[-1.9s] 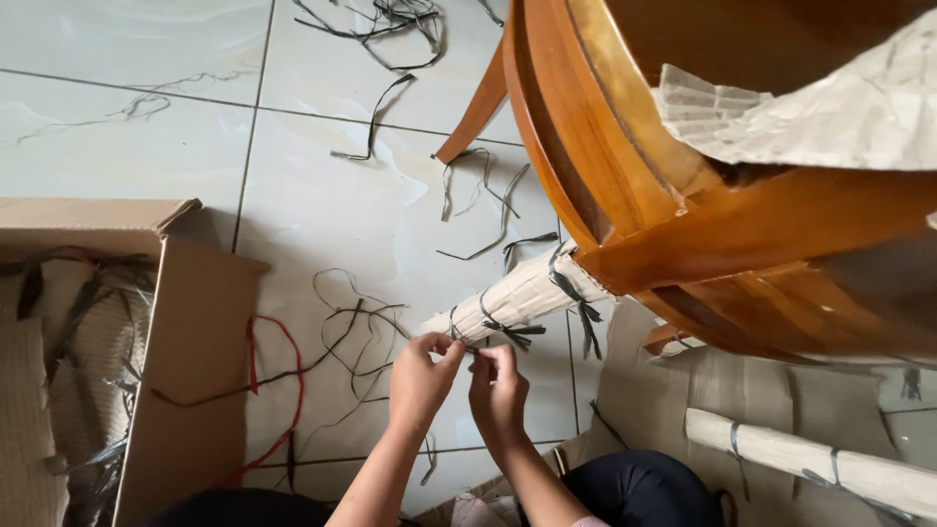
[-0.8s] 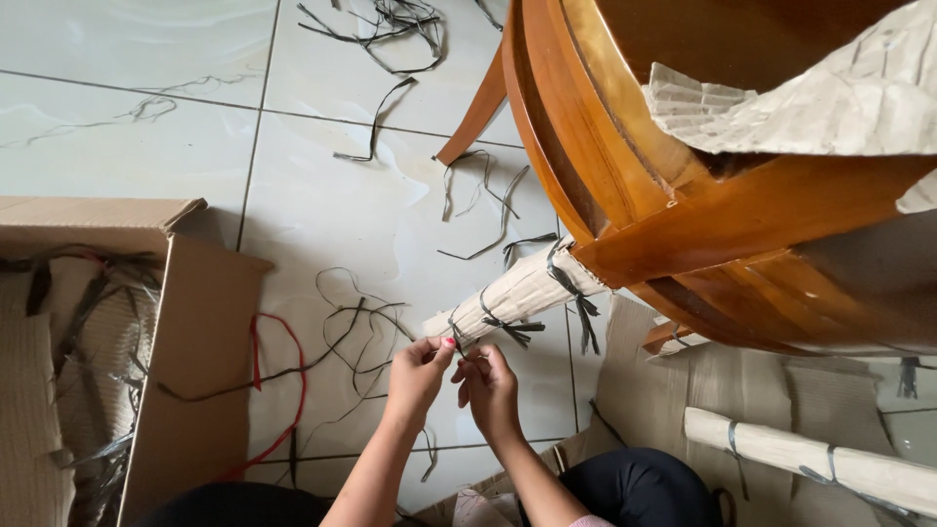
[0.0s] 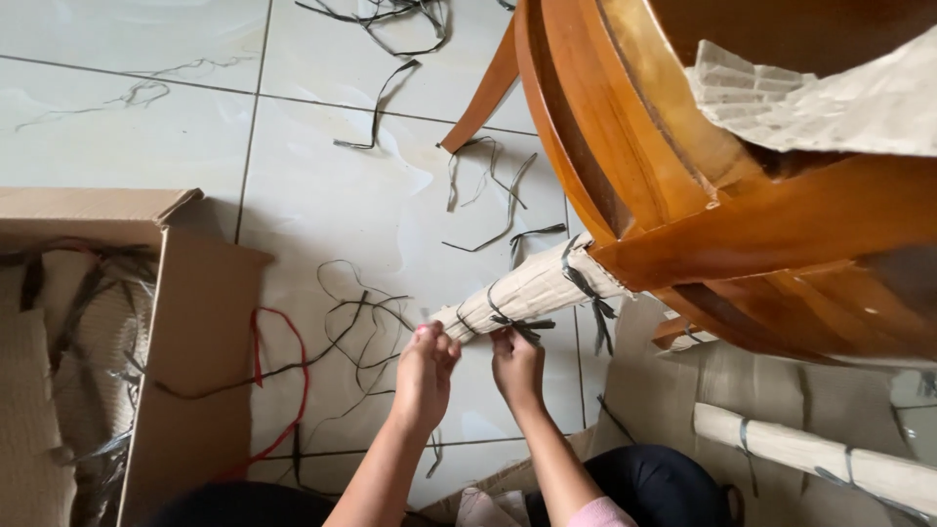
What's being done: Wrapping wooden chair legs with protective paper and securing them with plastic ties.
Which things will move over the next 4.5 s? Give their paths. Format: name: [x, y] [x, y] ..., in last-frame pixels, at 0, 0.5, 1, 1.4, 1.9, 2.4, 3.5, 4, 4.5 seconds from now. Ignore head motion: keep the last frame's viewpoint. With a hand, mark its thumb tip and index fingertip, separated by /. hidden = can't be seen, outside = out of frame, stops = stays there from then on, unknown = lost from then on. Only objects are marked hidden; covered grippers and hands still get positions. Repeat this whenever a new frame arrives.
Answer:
left hand: [432, 327]/[439, 330] [472, 341]/[472, 351] [483, 342]/[479, 340] [476, 342]/[477, 345] [473, 340]/[475, 351] [474, 342]/[474, 350] [466, 344]/[474, 351] stops
right hand: [497, 327]/[492, 331] [506, 332]/[505, 345] [495, 356]/[493, 364] [481, 357]/[483, 358] [482, 352]/[476, 352] [476, 342]/[478, 339] [483, 344]/[481, 341] [475, 358]/[475, 349] [469, 359]/[469, 351]

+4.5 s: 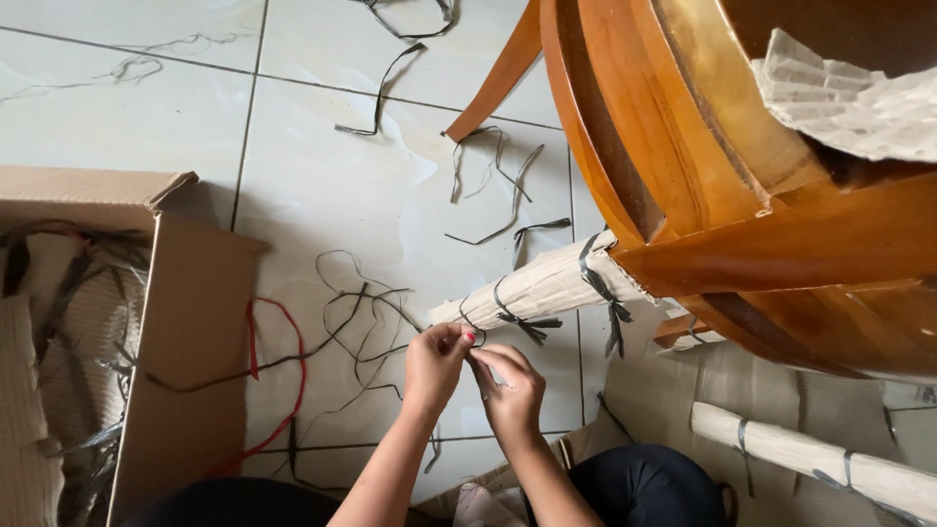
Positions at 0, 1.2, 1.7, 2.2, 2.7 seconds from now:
right hand: [472, 357]/[472, 349] [483, 338]/[490, 331] [481, 343]/[481, 337] [478, 348]/[476, 340] [489, 337]/[487, 339]

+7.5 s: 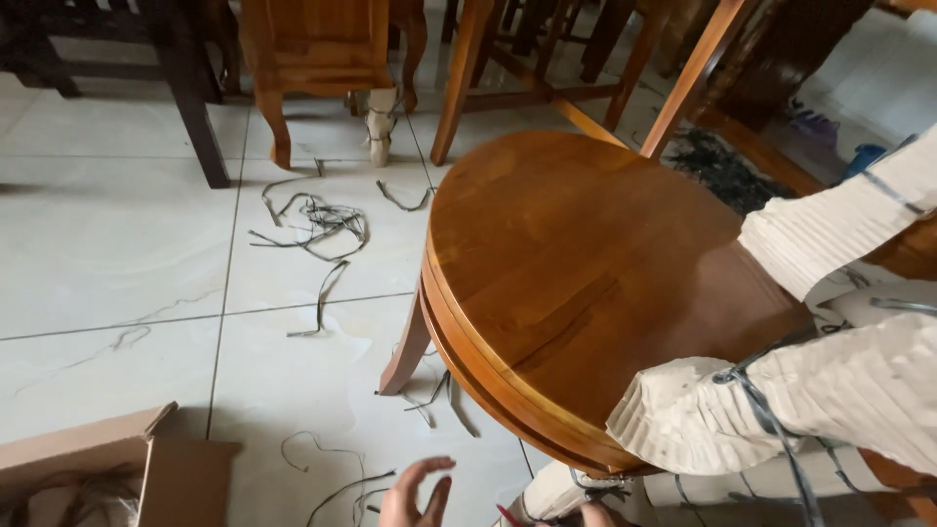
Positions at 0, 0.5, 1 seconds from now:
left hand: [446, 475]/[454, 465] [427, 311]/[466, 314] [426, 318]/[464, 328]

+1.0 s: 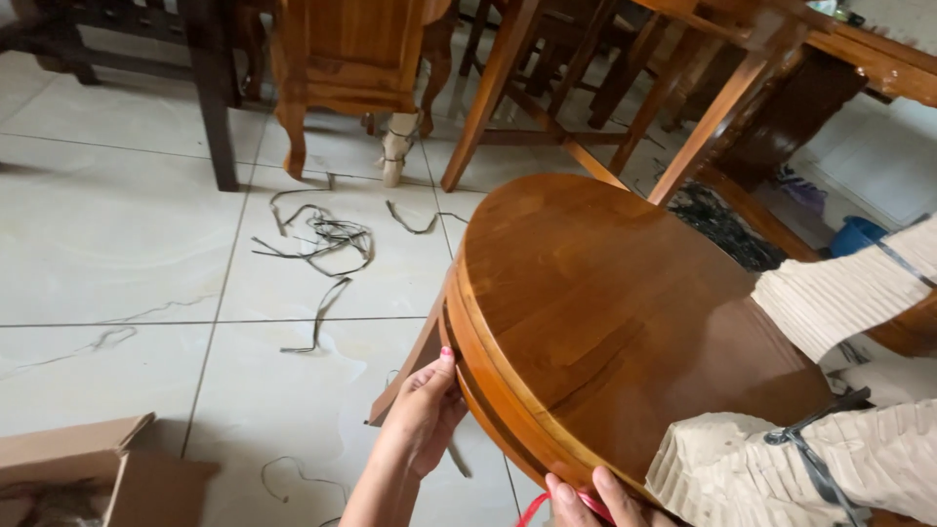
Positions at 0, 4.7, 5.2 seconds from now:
round wooden chair: [637, 351] [589, 313] [589, 313]

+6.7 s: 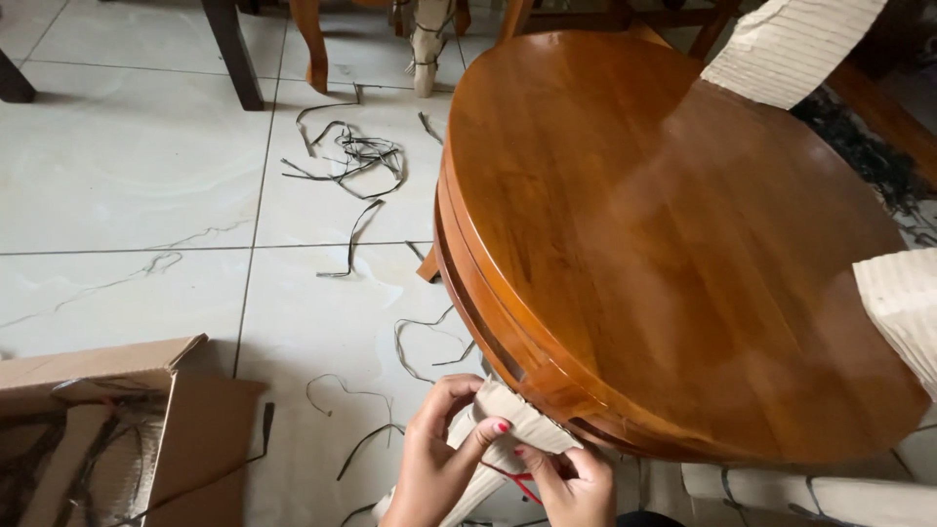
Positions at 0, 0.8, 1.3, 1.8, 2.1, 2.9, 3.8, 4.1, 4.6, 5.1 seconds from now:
red plastic tie: [512, 477] [518, 488] [522, 496] [507, 463] [503, 465] [516, 481] [533, 430] [486, 400] [470, 425] [509, 413]
corrugated paper strip: [476, 454] [491, 464] [497, 467] [487, 456] [487, 456] [475, 463] [452, 465] [463, 476] [465, 478] [461, 459]
left hand: [502, 419]/[489, 397] [511, 420]/[491, 409] [507, 418]/[489, 409] [500, 407]/[483, 395] [497, 400]/[492, 396] [495, 400]/[515, 360] [502, 424]/[519, 429] [489, 401]/[497, 401] [469, 426]/[488, 431] [520, 432]/[492, 405]
right hand: [522, 450]/[548, 476] [619, 458]/[618, 445] [563, 477]/[586, 428] [562, 419]/[562, 412] [554, 418]/[555, 402] [561, 421]/[574, 420] [533, 444]/[533, 434] [501, 425]/[516, 413] [500, 452]/[492, 442] [527, 470]/[547, 447]

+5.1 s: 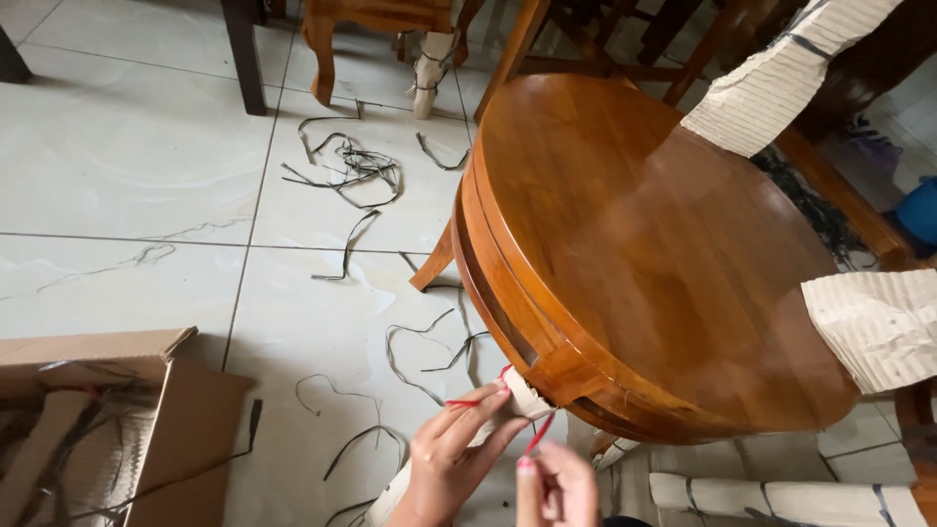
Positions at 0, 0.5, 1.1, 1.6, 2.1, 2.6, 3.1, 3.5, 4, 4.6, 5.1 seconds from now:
red plastic tie: [512, 405] [501, 392] [484, 374] [460, 373] [481, 393] [511, 391] [533, 453] [523, 420] [524, 429] [518, 417] [514, 389]
corrugated paper strip: [471, 444] [481, 449] [473, 448] [451, 450] [459, 413] [436, 444] [472, 407] [486, 404] [491, 402] stops
left hand: [524, 421]/[503, 394] [490, 400]/[511, 377] [473, 382]/[476, 367] [436, 382]/[441, 369] [470, 433]/[480, 430] [525, 476]/[548, 466] [502, 413]/[520, 403] [509, 410]/[513, 406] [515, 422]/[525, 416] [514, 422]/[522, 417] [510, 397]/[511, 377]
right hand: [525, 461]/[543, 441] [523, 413]/[538, 406] [513, 391]/[549, 427] [502, 377]/[523, 438] [490, 381]/[511, 432] [503, 414]/[506, 424] [530, 418]/[506, 422] [493, 467]/[501, 462] [491, 481]/[495, 474] [529, 432]/[530, 422] [531, 422]/[518, 414]

